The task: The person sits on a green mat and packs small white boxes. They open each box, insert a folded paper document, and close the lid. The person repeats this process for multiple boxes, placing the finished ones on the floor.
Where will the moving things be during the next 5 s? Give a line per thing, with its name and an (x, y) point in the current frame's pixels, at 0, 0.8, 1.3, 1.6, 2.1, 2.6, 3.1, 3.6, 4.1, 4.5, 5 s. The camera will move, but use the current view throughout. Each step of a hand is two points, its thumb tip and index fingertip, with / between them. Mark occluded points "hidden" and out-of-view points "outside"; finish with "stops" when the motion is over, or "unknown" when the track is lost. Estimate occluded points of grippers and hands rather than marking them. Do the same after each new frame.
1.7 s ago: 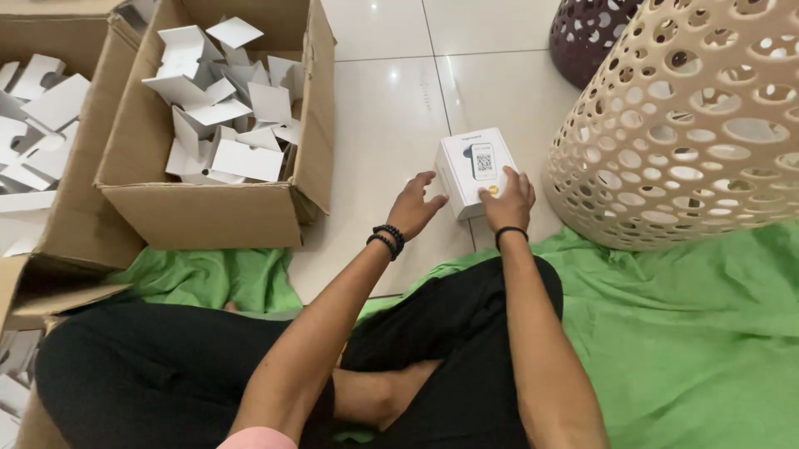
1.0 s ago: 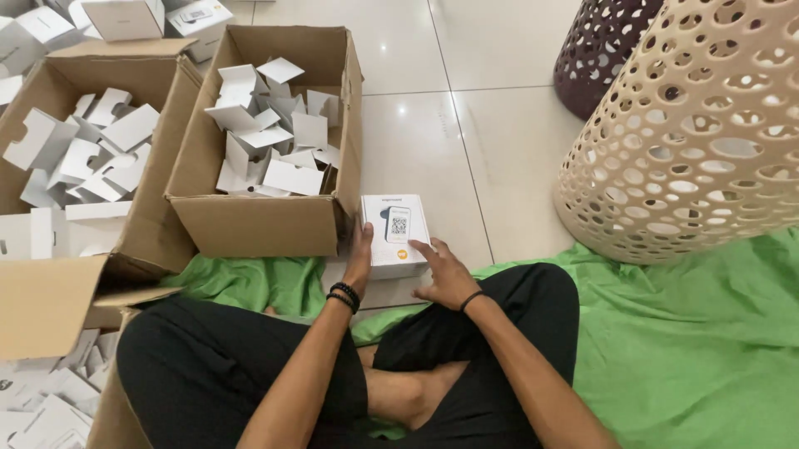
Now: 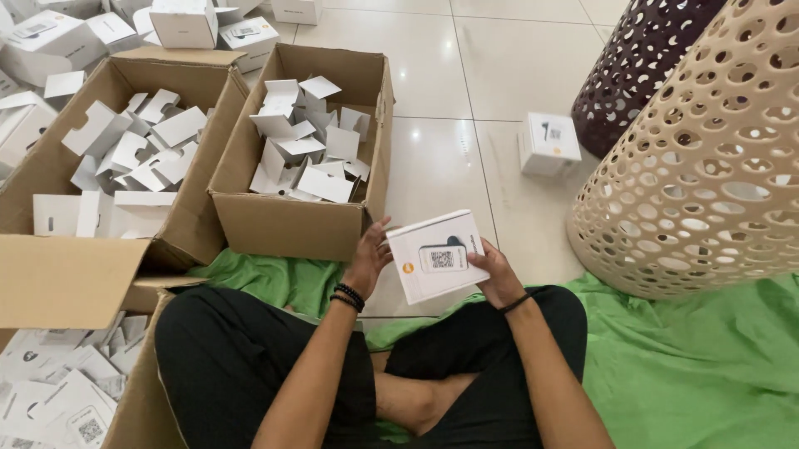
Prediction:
small white product box: (437, 256) (433, 244) (439, 241) (432, 238) (435, 246) (432, 240) (422, 225) (428, 229) (425, 229) (422, 231) (416, 235)
white folded cardboard insert: hidden hidden hidden hidden (423, 259) (423, 259) (429, 252) (431, 257) (430, 257) (431, 253) (320, 137)
left hand: (376, 225)/(388, 218) (389, 233)/(378, 223) (441, 290)/(445, 237) (408, 239)/(412, 234) (407, 223)/(399, 235) (392, 215)/(406, 183) (421, 272)/(424, 249) (407, 281)/(418, 240) (406, 281)/(416, 239) (408, 276)/(421, 231) (327, 173)/(298, 128)
right hand: (467, 256)/(455, 240) (476, 249)/(479, 244) (467, 252)/(460, 238) (435, 279)/(441, 245) (432, 282)/(427, 261) (430, 295)/(426, 290) (433, 290)/(434, 287) (431, 302)/(431, 299) (432, 304)/(429, 302) (431, 304)/(427, 302) (425, 303)/(421, 299)

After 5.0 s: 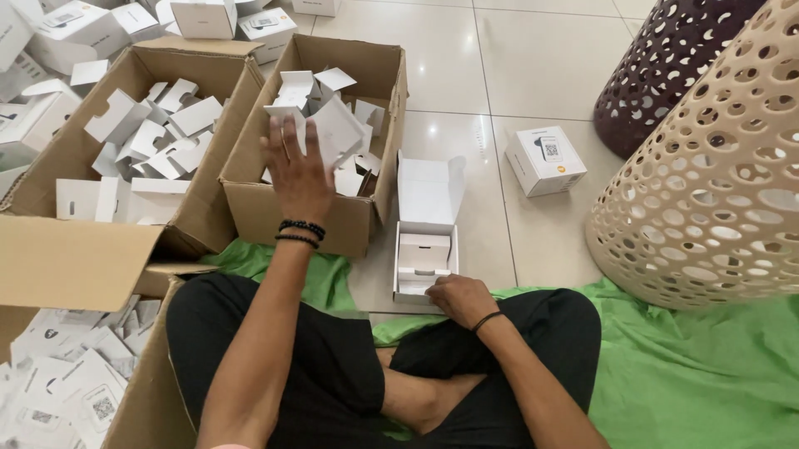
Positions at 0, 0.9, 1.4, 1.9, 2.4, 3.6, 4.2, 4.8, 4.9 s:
small white product box: (427, 231) (422, 232) (417, 235) (423, 236) (415, 235) (406, 248) stops
white slotted cardboard insert: (423, 256) (428, 238) (106, 129) (106, 170) stops
white leaflet with QR code: hidden hidden hidden hidden hidden (429, 232) (226, 256) (36, 389) outside
white booklet with round logo: hidden (416, 275) (417, 279) (418, 282) (418, 284) (345, 235) (204, 276) hidden hidden
left hand: (340, 166)/(313, 119) (410, 241)/(414, 235) (170, 154)/(151, 119) (413, 262)/(416, 260) (416, 262)/(415, 259) (332, 230)/(345, 226) (182, 266)/(216, 264) (74, 305)/outside (180, 272)/(138, 246)
right hand: (433, 299)/(430, 295) (431, 264)/(436, 249) (355, 271)/(353, 260) (437, 272)/(437, 260) (435, 281)/(429, 263) (443, 227)/(435, 220) (239, 249)/(239, 241) (176, 260)/(169, 231) (259, 239)/(254, 218)

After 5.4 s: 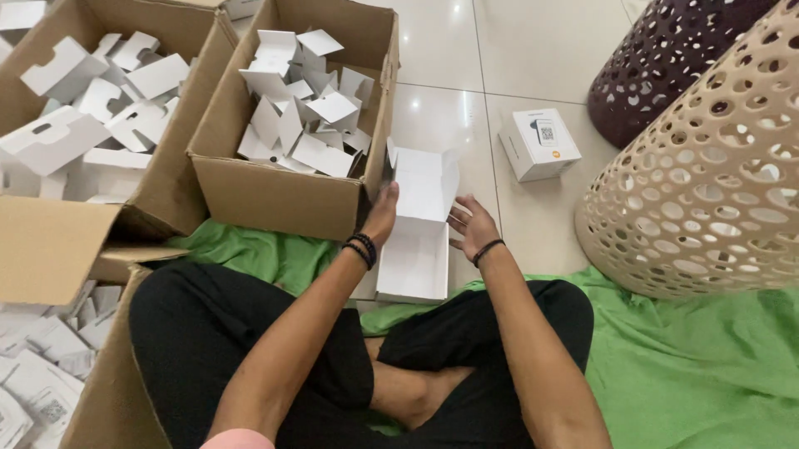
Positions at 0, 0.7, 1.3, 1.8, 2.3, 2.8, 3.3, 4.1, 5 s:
small white product box: (416, 227) (441, 244) (433, 257) (436, 208) (435, 207) (436, 212) (422, 232) hidden hidden
left hand: (398, 187)/(389, 186) (393, 229)/(403, 207) (415, 262)/(392, 235) (394, 213)/(400, 209) (395, 207)/(390, 199) (420, 190)/(415, 178) (396, 219)/(395, 212) (303, 43)/(291, 34) (532, 190)/(539, 165)
right hand: (466, 196)/(456, 198) (474, 219)/(473, 212) (448, 255)/(460, 224) (490, 218)/(476, 207) (473, 218)/(476, 206) (466, 207)/(469, 200) (477, 226)/(466, 241) (477, 222)/(465, 226) (552, 170)/(550, 168)

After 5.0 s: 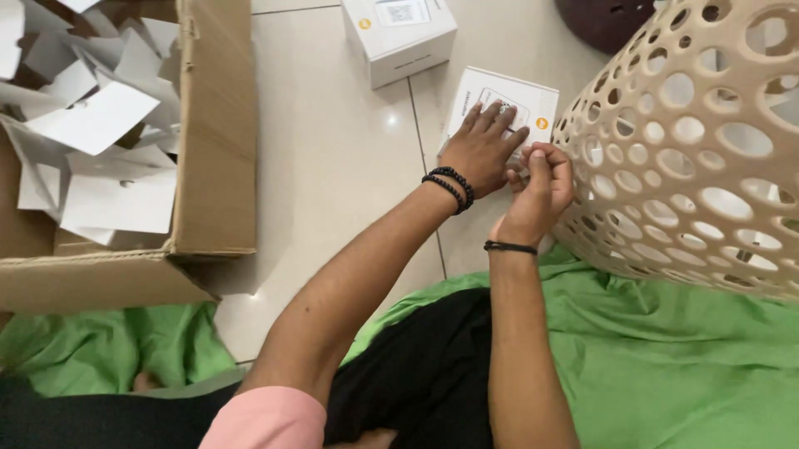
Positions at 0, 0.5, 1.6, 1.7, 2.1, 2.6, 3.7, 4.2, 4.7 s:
small white product box: (502, 120) (385, 239) (312, 353) (310, 343) (320, 387) (354, 334) (369, 252) (362, 265) (360, 251)
left hand: (514, 170)/(523, 127) (373, 223)/(344, 191) (310, 276)/(331, 270) (316, 280)/(321, 264) (281, 275)/(294, 238) (289, 264)/(285, 231) (309, 226)/(198, 170) (364, 295)/(379, 257) (366, 329)/(368, 264)
right hand: (540, 152)/(536, 149) (432, 194)/(455, 166) (363, 338)/(347, 298) (363, 325)/(367, 286) (404, 300)/(410, 242) (421, 270)/(443, 235) (421, 296)/(429, 265) (407, 305)/(418, 262) (432, 285)/(440, 246)

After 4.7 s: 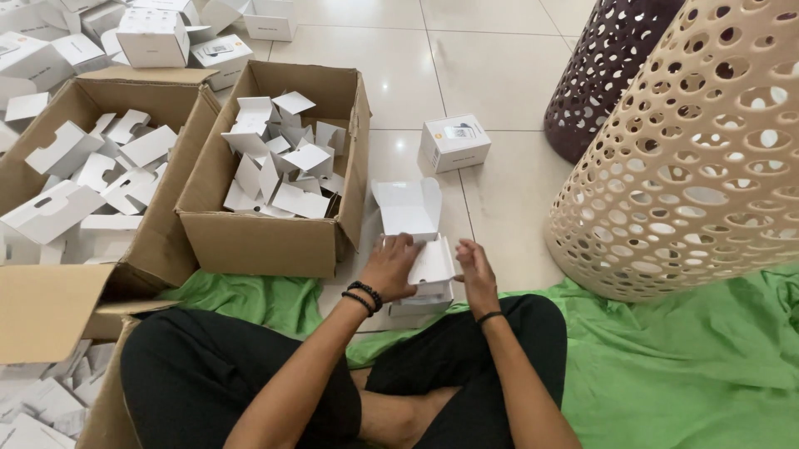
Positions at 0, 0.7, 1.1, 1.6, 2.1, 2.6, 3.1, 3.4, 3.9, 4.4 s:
white folded cardboard insert: (428, 262) (359, 234) (253, 146) stops
white slotted cardboard insert: hidden (404, 266) (404, 266) (410, 260) (347, 229) (30, 160) outside stops
white leaflet with QR code: hidden hidden hidden hidden (402, 284) (402, 284) (402, 284) (431, 274) (418, 280) (283, 254)
left hand: (413, 287)/(419, 242) (341, 240)/(348, 228) (237, 173)/(265, 161) (419, 284)/(417, 284) (336, 251)/(334, 234) (97, 204)/(46, 158) (401, 253)/(408, 246) (417, 290)/(428, 254) (417, 271)/(414, 263) (273, 254)/(278, 244)
right hand: (456, 252)/(460, 240) (411, 264)/(413, 245) (424, 257)/(423, 247) (442, 270)/(435, 263) (400, 243)/(408, 222) (184, 249)/(173, 219) (424, 248)/(419, 239) (445, 262)/(444, 250) (443, 254)/(445, 245) (318, 243)/(307, 240)

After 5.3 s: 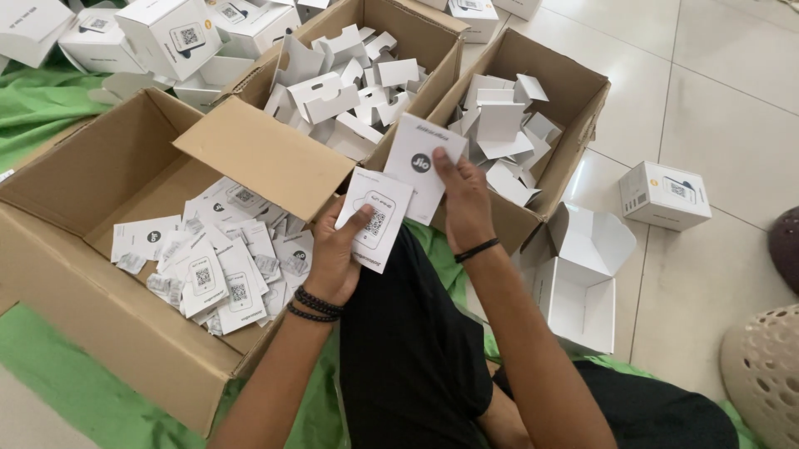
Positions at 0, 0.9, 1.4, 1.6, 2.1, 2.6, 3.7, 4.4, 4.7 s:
small white product box: (582, 277) (582, 277) (582, 277) (582, 277) (576, 273) (572, 302) hidden hidden hidden
white leaflet with QR code: (373, 220) (370, 173) (237, 275) (237, 275) (237, 275) (237, 275) hidden hidden hidden
white booklet with round logo: (422, 166) (367, 202) (277, 264) (277, 264) (277, 264) (277, 264) hidden hidden hidden
left hand: (369, 210)/(370, 197) (267, 204)/(260, 205) (384, 241)/(364, 207) (540, 260)/(534, 240) (549, 223)/(552, 237) (547, 285)/(535, 266) (583, 23)/(602, 27) (632, 254)/(629, 231) (643, 241)/(654, 204)
right hand: (435, 152)/(419, 157) (373, 171)/(367, 163) (401, 203)/(407, 173) (585, 251)/(589, 239) (634, 272)/(623, 268) (619, 311)/(606, 295) (668, 326)/(647, 319) (683, 271)/(673, 266) (665, 273)/(657, 269)

